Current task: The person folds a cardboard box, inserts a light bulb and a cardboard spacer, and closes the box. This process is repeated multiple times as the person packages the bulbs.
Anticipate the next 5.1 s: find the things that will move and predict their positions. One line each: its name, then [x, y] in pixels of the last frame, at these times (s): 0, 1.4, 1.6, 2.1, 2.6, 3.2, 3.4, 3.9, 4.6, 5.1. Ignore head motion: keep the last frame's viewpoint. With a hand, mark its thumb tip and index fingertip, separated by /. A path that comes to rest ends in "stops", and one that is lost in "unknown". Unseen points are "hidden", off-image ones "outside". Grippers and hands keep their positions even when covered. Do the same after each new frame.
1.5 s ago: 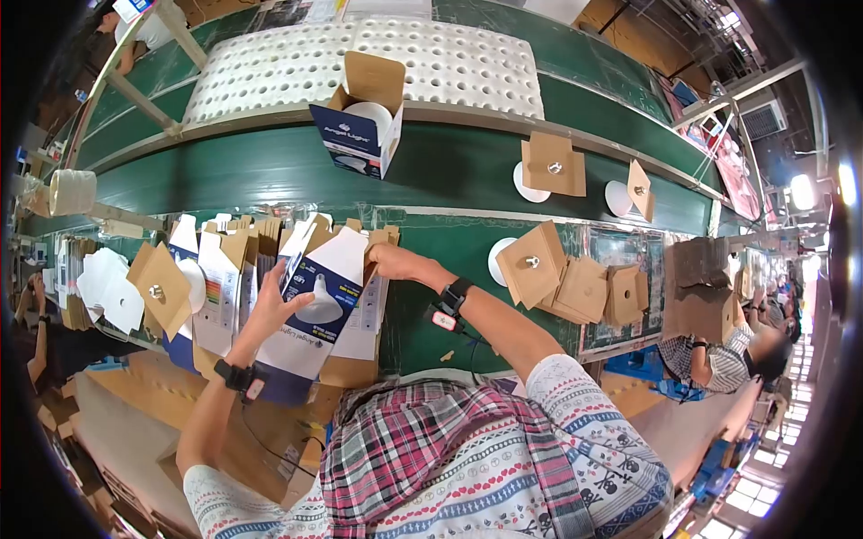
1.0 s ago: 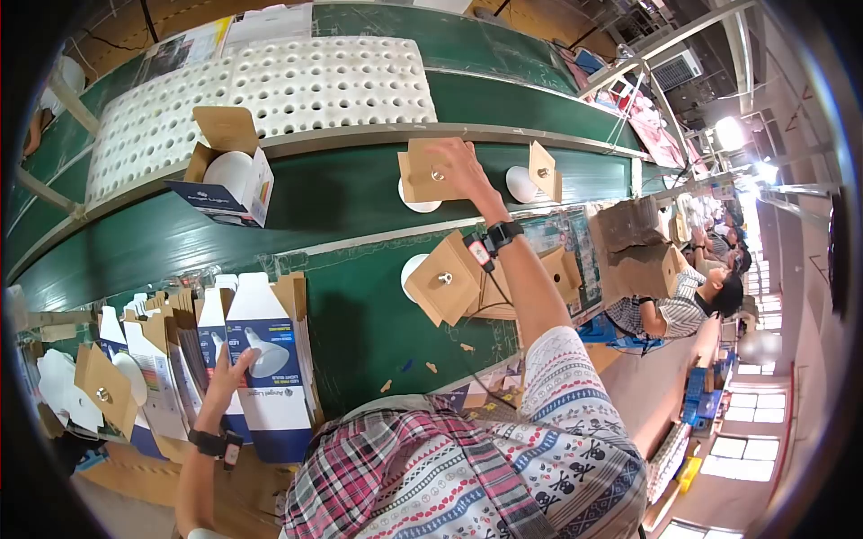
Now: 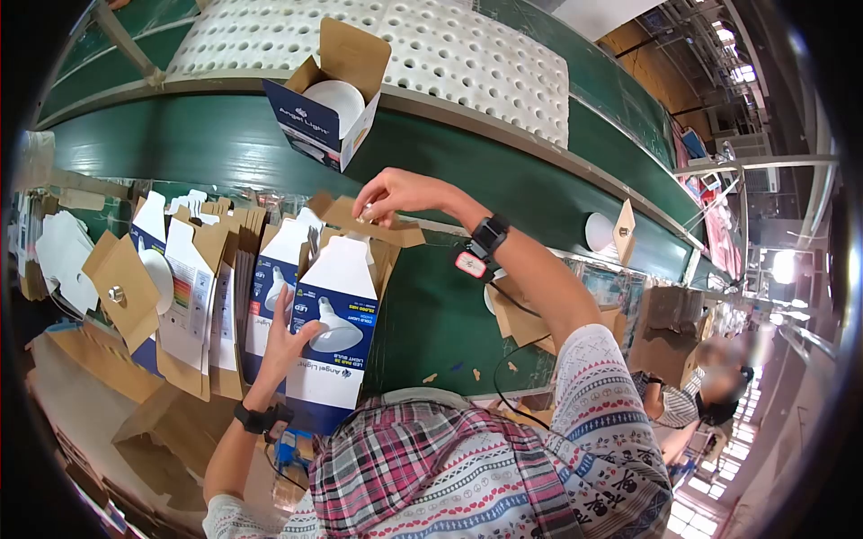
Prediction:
blue and white bulb box: [332, 330] [329, 334] [332, 335] [323, 336] [307, 342] [313, 339] [313, 336] [315, 341] [313, 336] [314, 347]
left hand: [320, 324]/[287, 286] [315, 328]/[298, 296] [315, 329]/[296, 297] [307, 330]/[290, 299] [278, 345]/[272, 316] [295, 281]/[303, 282] [292, 272]/[297, 299] [295, 276]/[308, 265] [305, 299]/[299, 300] [294, 407]/[282, 410]
right hand: [367, 217]/[360, 219] [342, 273]/[340, 268] [341, 283]/[338, 278] [327, 265]/[326, 271] [373, 260]/[353, 267] [345, 282]/[333, 282] [348, 287]/[328, 280] [334, 290]/[333, 264] [327, 319]/[327, 304] [330, 304]/[337, 297]

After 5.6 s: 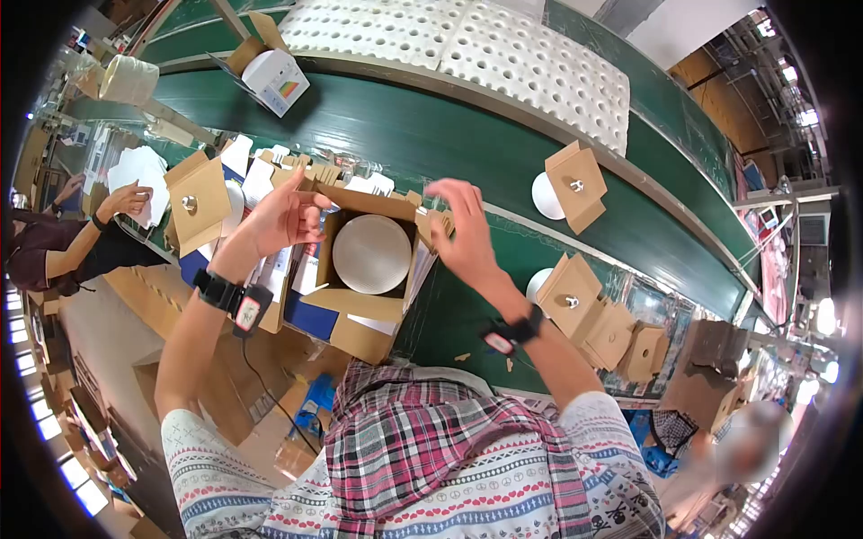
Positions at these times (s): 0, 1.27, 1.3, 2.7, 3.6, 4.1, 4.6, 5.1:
blue and white bulb box: [361, 269] [359, 247] [360, 239] [332, 90] stops
blue and white bulb box: [345, 156] [345, 156] [345, 156] [345, 156] [347, 268] [331, 291] [342, 286] [336, 273]
white bulb with cardboard spacer: [371, 253] hidden hidden [346, 76] stops
white bulb with cardboard spacer: [566, 189] [566, 189] [566, 189] [566, 189] [566, 189] [566, 189] [435, 132] [426, 151]
left hand: [304, 167]/[322, 204] [278, 256]/[285, 228] [279, 255]/[283, 227] [358, 295]/[356, 280] [345, 268]/[310, 218] [346, 273]/[327, 230] [352, 273]/[331, 232] [344, 271]/[328, 231]
right hand: [433, 220]/[431, 190] [444, 192]/[423, 192] [445, 186]/[425, 183] [426, 104]/[421, 72] [424, 237]/[424, 237] [411, 256]/[396, 254] [450, 151]/[442, 141] [445, 138]/[440, 128]

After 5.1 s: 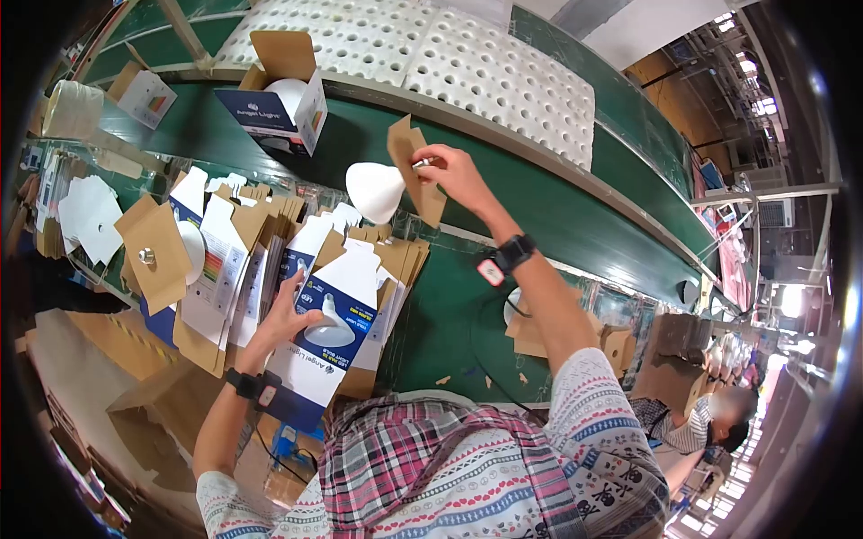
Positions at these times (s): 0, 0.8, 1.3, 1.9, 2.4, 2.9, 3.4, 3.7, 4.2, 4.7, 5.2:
white bulb with cardboard spacer: [396, 181] [351, 219] [331, 232] hidden hidden hidden hidden hidden hidden hidden hidden
left hand: [324, 318]/[298, 271] [306, 311]/[294, 268] [303, 304]/[292, 266] [313, 305]/[298, 265] [300, 290]/[297, 274] [300, 292]/[281, 258] [322, 287]/[306, 256] [329, 272]/[324, 252] [326, 261]/[338, 245] [340, 276]/[334, 279] [313, 294]/[306, 270]
right hand: [421, 171]/[414, 159] [364, 220]/[355, 221] [346, 252]/[337, 248] [337, 272]/[332, 281] [378, 247]/[375, 253] [372, 248]/[356, 250] [384, 254]/[365, 263] [374, 258]/[362, 260] [371, 263]/[369, 243] [357, 298]/[361, 282] [360, 290]/[363, 278]

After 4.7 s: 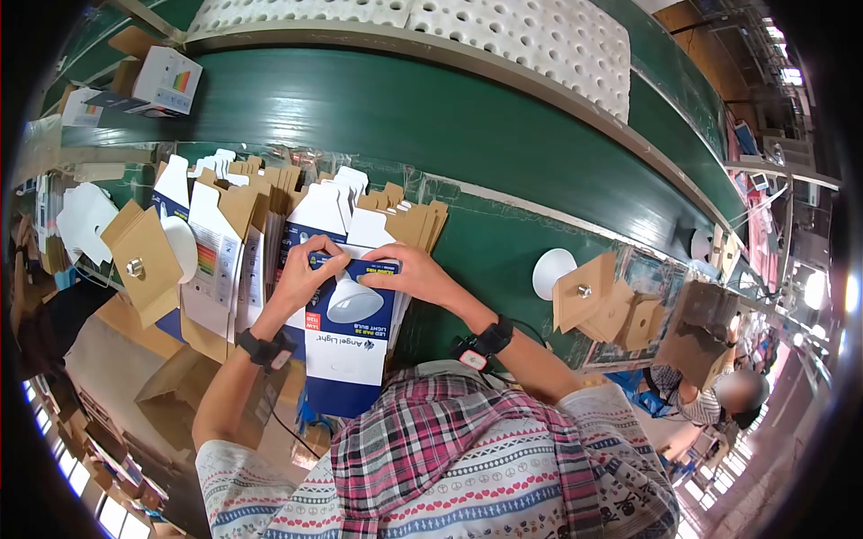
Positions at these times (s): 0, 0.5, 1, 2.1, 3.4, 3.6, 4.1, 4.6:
blue and white bulb box: [349, 327] [347, 321] [316, 321] [410, 175] [427, 109] stops
blue and white bulb box: [313, 226] [313, 226] [313, 226] [313, 226] [313, 226] [354, 264] [340, 268] [356, 296]
white bulb with cardboard spacer: hidden hidden [353, 418] hidden [447, 105] stops
left hand: [344, 260]/[338, 262] [315, 284]/[306, 254] [245, 351]/[278, 344] [300, 302]/[308, 294] [352, 322]/[338, 300] [354, 315]/[336, 287] [350, 327]/[319, 283] [386, 298]/[343, 251]
right hand: [366, 283]/[370, 261] [368, 276]/[371, 258] [369, 217]/[372, 248] [512, 142]/[486, 138] [376, 238]/[373, 211] [390, 260]/[390, 238] [426, 268]/[408, 259] [440, 268]/[428, 263]

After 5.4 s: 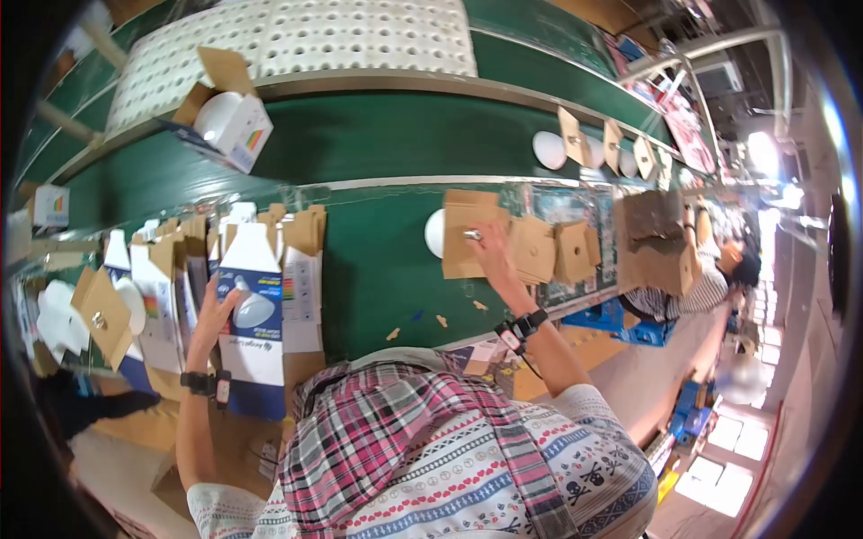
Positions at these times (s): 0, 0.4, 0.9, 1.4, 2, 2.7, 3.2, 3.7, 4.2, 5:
white bulb with cardboard spacer: [462, 234] [338, 154] [242, 227] [240, 236] hidden hidden hidden hidden hidden hidden
left hand: [235, 291]/[222, 273] [244, 297]/[230, 279] [233, 303]/[226, 280] [232, 302]/[228, 280] [234, 290]/[227, 274] [216, 291]/[224, 285] [218, 280]/[209, 263] [213, 266]/[225, 273] [232, 274]/[237, 269] [229, 283]/[218, 268]
right hand: [471, 242]/[473, 229] [371, 145]/[366, 133] [249, 220]/[242, 222] [251, 240]/[244, 241] [252, 259]/[251, 263] [280, 217]/[274, 233] [262, 249]/[261, 263] [265, 266]/[256, 261] [252, 287]/[254, 264] [250, 285]/[260, 271]

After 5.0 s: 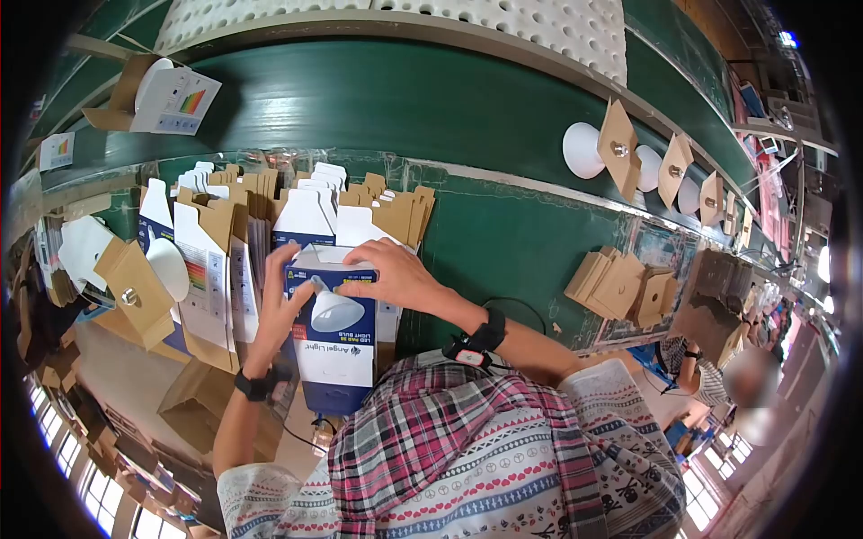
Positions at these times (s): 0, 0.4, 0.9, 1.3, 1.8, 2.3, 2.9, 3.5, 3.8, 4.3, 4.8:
blue and white bulb box: [336, 330] [328, 345] [335, 341] [328, 349] [403, 75] [318, 72] [293, 61] stops
blue and white bulb box: [310, 226] [310, 226] [310, 226] [310, 226] [310, 226] [310, 226] [341, 276] [352, 300] [330, 308] [332, 301] [327, 299]
white bulb with cardboard spacer: hidden hidden [337, 322] [334, 326] [322, 205] [328, 45] [307, 53] stops
white bulb with cardboard spacer: [603, 150] [603, 150] [603, 150] [603, 150] [603, 150] [603, 150] [603, 150] [603, 150] [603, 150] [470, 101] [380, 192]
left hand: [313, 284]/[296, 256] [305, 394]/[306, 394] [242, 260]/[283, 282] [202, 289]/[229, 289] [332, 310]/[307, 286] [347, 320]/[306, 277] [351, 323]/[316, 275] [324, 360]/[278, 311] [343, 318]/[307, 262] [327, 286]/[304, 244] [309, 293]/[299, 245]
right hand: [342, 291]/[352, 268] [336, 270]/[355, 257] [426, 376]/[418, 327] [384, 346]/[367, 329] [486, 37]/[467, 28] [380, 87]/[368, 46] [371, 244]/[375, 223] [444, 259]/[431, 248] [426, 262]/[402, 270] [467, 111]/[465, 92] [394, 185]/[384, 183]

